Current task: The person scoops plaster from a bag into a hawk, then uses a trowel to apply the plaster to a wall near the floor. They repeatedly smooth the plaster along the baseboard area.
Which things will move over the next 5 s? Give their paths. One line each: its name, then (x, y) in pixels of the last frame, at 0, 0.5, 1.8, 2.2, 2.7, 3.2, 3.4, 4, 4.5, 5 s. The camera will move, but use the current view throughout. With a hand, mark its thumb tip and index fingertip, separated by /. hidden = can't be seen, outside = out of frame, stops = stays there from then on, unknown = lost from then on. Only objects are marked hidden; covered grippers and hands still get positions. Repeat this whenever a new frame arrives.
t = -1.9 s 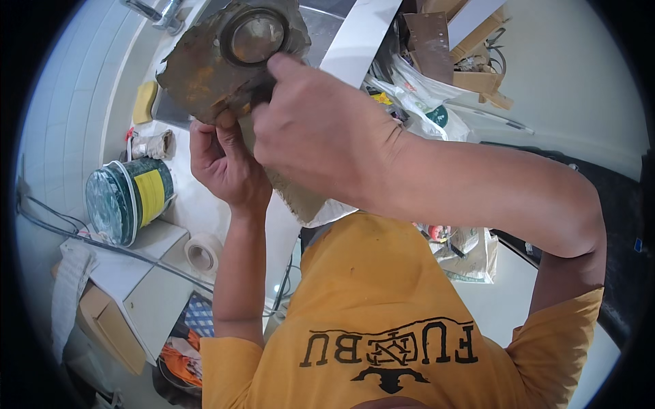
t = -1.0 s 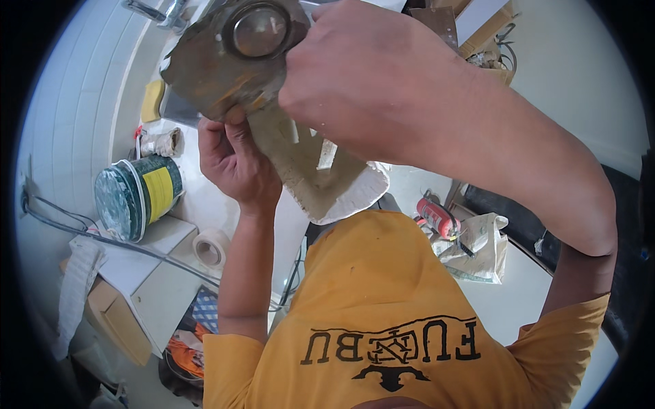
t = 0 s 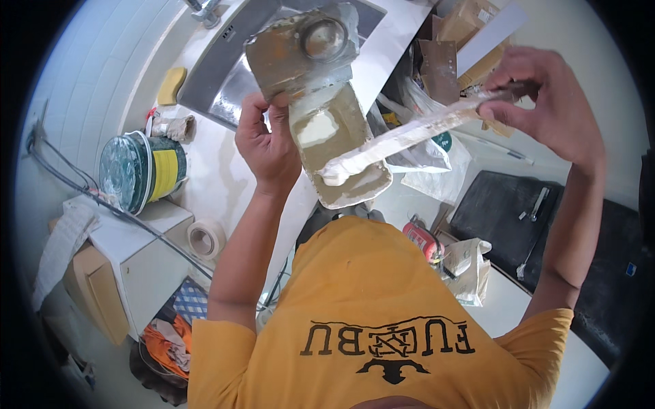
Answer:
cut-open paint thinner can: (319, 118) (310, 118) (303, 146) stops
paint-coated wooden stick: (420, 131) (435, 138) (398, 146) (393, 166) (391, 148) (379, 144) (379, 144) (380, 155) (429, 152) (472, 155)
white plastic trash bag: (407, 138) (407, 138) (407, 138) (389, 143) (404, 141) (395, 141) (393, 141) (396, 141) (390, 147) (390, 147)
left hand: (282, 97)/(285, 102) (264, 99)/(272, 105) (364, 256)/(355, 248) (374, 170)/(357, 173) (369, 170)/(365, 172) (366, 174)/(362, 176) (363, 172)/(359, 175) (368, 168)/(361, 171) (367, 190)/(357, 189) (327, 222)/(281, 202)
right hand: (490, 109)/(500, 94) (503, 136)/(506, 123) (407, 156)/(406, 155) (402, 187)/(404, 177) (401, 156)/(400, 154) (390, 152)/(386, 150) (390, 153)/(385, 151) (390, 160)/(387, 157) (455, 161)/(446, 160) (546, 177)/(535, 155)

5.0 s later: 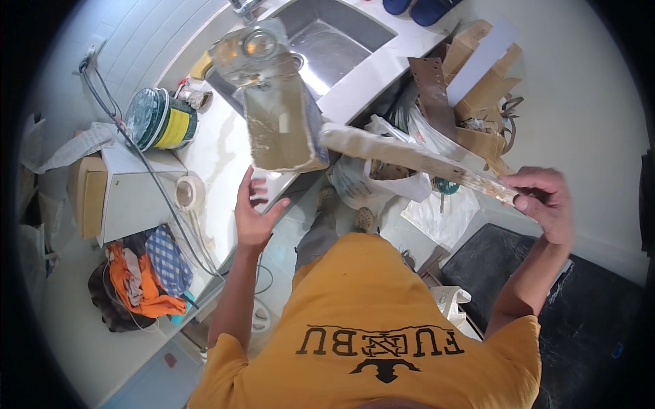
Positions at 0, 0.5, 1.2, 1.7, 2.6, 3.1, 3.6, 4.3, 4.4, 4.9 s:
cut-open paint thinner can: (276, 110) (294, 115) (280, 111) (281, 112) (277, 109) (287, 113) (283, 109) (280, 114) stops
paint-coated wooden stick: (422, 161) (250, 101) hidden hidden hidden (268, 90) (343, 113) (467, 152) (456, 166) (399, 168)
left hand: (285, 201)/(253, 169) (304, 185)/(279, 146) (298, 180)/(289, 154) (294, 180)/(287, 158) (297, 183)/(290, 161) (296, 181)/(289, 159) (297, 184)/(284, 154) (291, 201)/(274, 183) (290, 206)/(275, 187) (266, 182)/(260, 186)
right hand: (515, 206)/(506, 178) (294, 112)/(291, 106) (302, 127)/(305, 130) (298, 125)/(302, 123) (277, 106)/(283, 102) (296, 72)/(312, 75) (416, 79)/(412, 79) (549, 186)/(541, 174) (520, 192)/(515, 186) (411, 179)/(407, 174)

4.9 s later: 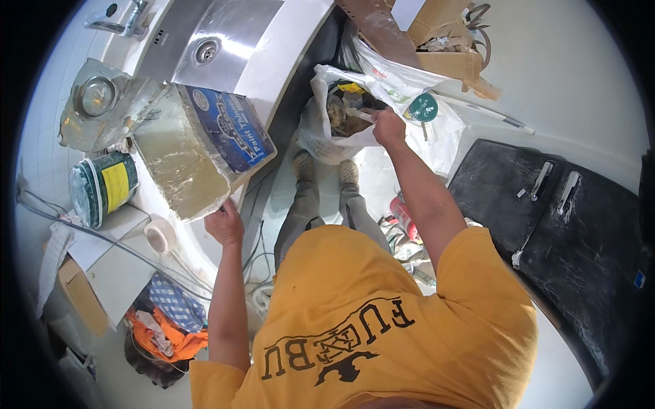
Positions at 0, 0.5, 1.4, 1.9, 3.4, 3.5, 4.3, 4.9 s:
paint-coated wooden stick: (363, 116) (372, 117) (369, 122) (362, 117) (443, 128) (459, 137) (430, 143) hidden
left hand: (224, 193)/(221, 198) (226, 192)/(222, 197) (225, 191)/(223, 201) (227, 192)/(223, 196) (227, 189)/(225, 192) (227, 188)/(223, 191) (230, 189)/(225, 189) (254, 182)/(235, 169)
right hand: (381, 123)/(374, 119) (393, 135)/(387, 129) (393, 139)/(394, 140) (372, 126)/(377, 131) (510, 184)/(503, 167) (525, 194)/(519, 175) (541, 216)/(529, 175) (160, 166)/(152, 161)

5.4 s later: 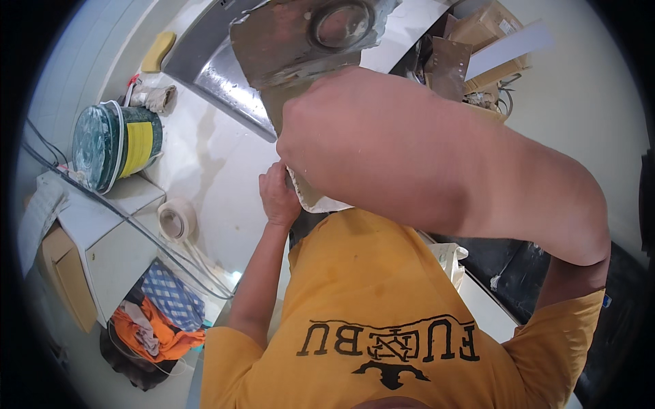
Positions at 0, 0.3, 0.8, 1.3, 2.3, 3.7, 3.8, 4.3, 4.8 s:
cut-open paint thinner can: (292, 100) (292, 102) (283, 107) (281, 104) (309, 112) (294, 113) (289, 115) (280, 128) (281, 124)
paint-coated wooden stick: hidden hidden hidden hidden (412, 121) (466, 158) (434, 147) (398, 141) (404, 143)
left hand: (302, 179)/(291, 168) (304, 180)/(293, 171) (303, 182)/(289, 173) (301, 186)/(290, 178) (302, 179)/(289, 165) (296, 173)/(284, 160) (294, 175)/(281, 163) (291, 186)/(276, 173) (293, 184)/(279, 170)
right hand: (377, 166)/(386, 163) (407, 158)/(414, 152) (406, 174)/(406, 154) (349, 160)/(341, 151) (498, 98)/(501, 72) (512, 185)/(507, 178) (464, 163)/(462, 156) (415, 156)/(410, 151) (419, 162)/(416, 156)

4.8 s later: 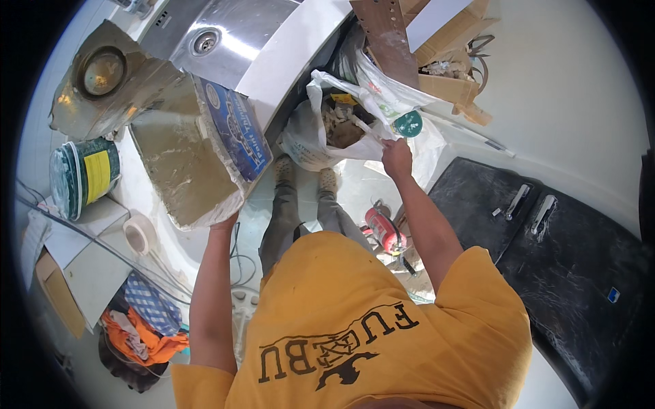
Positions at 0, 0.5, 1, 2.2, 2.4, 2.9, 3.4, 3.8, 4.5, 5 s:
cut-open paint thinner can: (184, 138) (189, 133) (189, 134) (233, 105) (243, 107) (215, 108) (220, 113) (226, 112) (202, 117) (214, 120)
paint-coated wooden stick: (368, 130) (372, 129) (372, 120) (425, 139) (318, 136) (241, 155) (179, 177) (146, 160) (138, 160) (133, 160)
right hand: (387, 149)/(384, 143) (387, 144)/(389, 142) (380, 135)/(383, 139) (553, 206)/(530, 178) (502, 192)/(480, 133) (166, 205)/(167, 196) (215, 153)/(215, 152) (204, 121)/(187, 127) (167, 162)/(167, 150) (183, 135)/(168, 132)

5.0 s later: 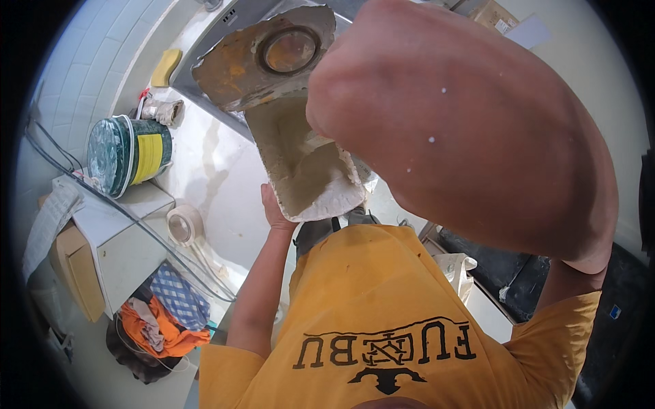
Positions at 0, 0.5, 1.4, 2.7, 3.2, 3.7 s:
cut-open paint thinner can: (292, 123) (277, 111) (309, 112) (306, 148) (284, 187) (306, 408)
paint-coated wooden stick: (317, 143) (317, 159) (317, 182) (332, 152) (369, 202) (357, 382)
left hand: (306, 191)/(297, 184) (309, 189)/(299, 182) (306, 184)/(298, 177) (260, 123)/(250, 80) (211, 159)/(258, 164) outside/(281, 395)
right hand: (392, 141)/(375, 133) (332, 179)/(319, 165) (341, 165)/(340, 159) (370, 152)/(346, 125) (455, 163)/(454, 114) (386, 226)/(360, 217)

